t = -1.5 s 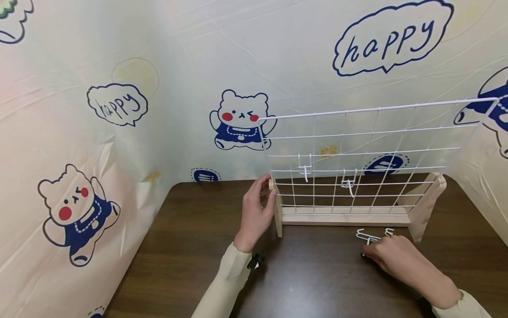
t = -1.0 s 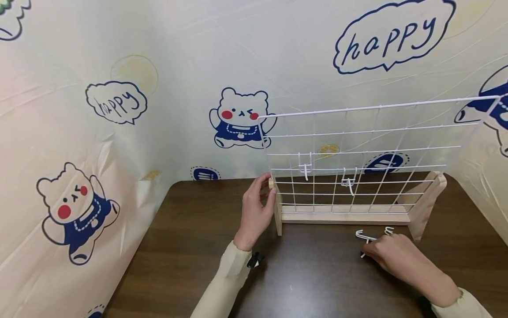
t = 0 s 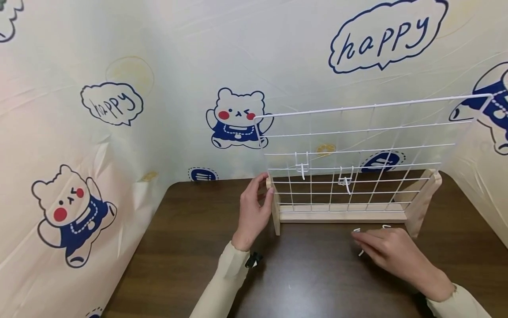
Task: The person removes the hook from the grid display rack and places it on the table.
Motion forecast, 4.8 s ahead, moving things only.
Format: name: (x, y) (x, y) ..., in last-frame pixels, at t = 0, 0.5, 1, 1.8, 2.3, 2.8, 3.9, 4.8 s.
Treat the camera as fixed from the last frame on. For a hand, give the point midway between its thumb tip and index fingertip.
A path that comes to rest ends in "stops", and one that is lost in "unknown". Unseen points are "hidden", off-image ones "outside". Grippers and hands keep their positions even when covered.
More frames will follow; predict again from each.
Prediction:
right hand: (348, 241) (350, 234) (352, 229) (351, 222) (352, 218) (351, 214) (352, 202) (347, 196)

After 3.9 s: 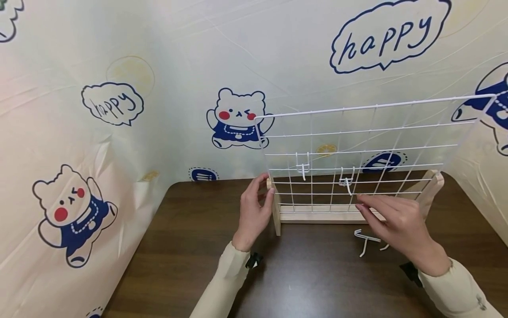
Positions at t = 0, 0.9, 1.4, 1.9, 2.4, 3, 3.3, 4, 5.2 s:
right hand: (352, 203) (348, 197) (346, 194) (344, 193) (342, 192) (341, 193) (341, 193) (345, 191) (348, 196)

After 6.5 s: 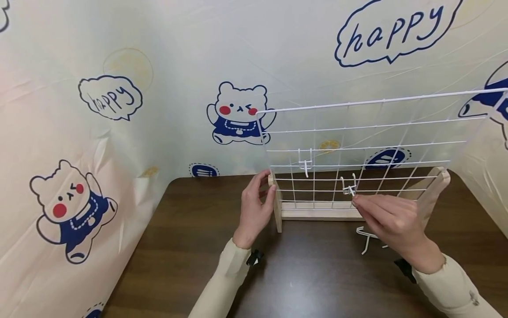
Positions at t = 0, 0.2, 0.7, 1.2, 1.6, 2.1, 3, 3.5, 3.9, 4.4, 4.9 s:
white metal hook: (350, 189) (351, 190) (349, 193) (351, 197) (351, 200) (350, 204) (348, 214) (346, 216) (347, 219) (348, 222) (346, 226)
right hand: (350, 203) (350, 204) (349, 206) (351, 211) (354, 214) (350, 217) (346, 225) (345, 228) (345, 230) (346, 234) (344, 237)

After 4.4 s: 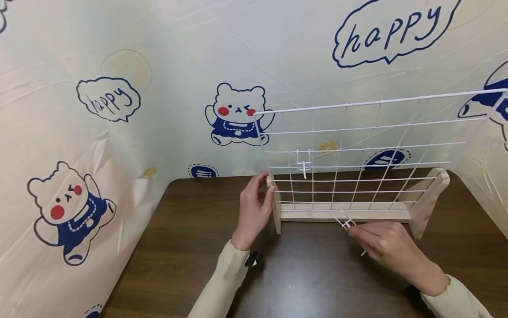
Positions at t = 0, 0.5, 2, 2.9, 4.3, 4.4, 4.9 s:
white metal hook: (347, 223) (345, 227) (345, 235) (344, 238) stops
right hand: (345, 235) (343, 239) (344, 247) (341, 249) (341, 257) stops

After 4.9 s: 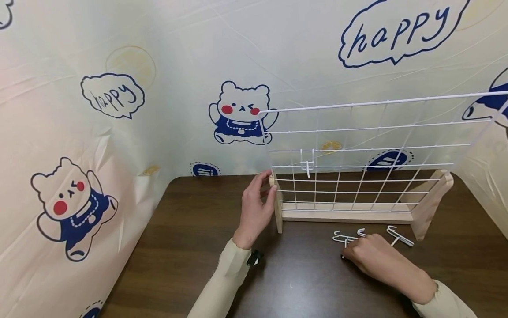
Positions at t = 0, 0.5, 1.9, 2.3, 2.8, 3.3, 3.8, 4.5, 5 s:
right hand: (345, 259) (347, 259) (331, 245) (330, 230) (330, 223) (327, 216) (322, 210) (315, 201) (314, 195)

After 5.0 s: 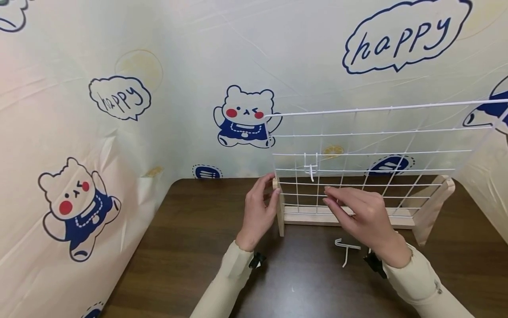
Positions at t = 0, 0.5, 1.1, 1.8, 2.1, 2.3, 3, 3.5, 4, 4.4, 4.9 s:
right hand: (318, 197) (315, 190) (310, 185) (305, 182) (303, 180) (303, 180) (303, 181) (304, 179) (305, 184) (306, 187) (305, 191)

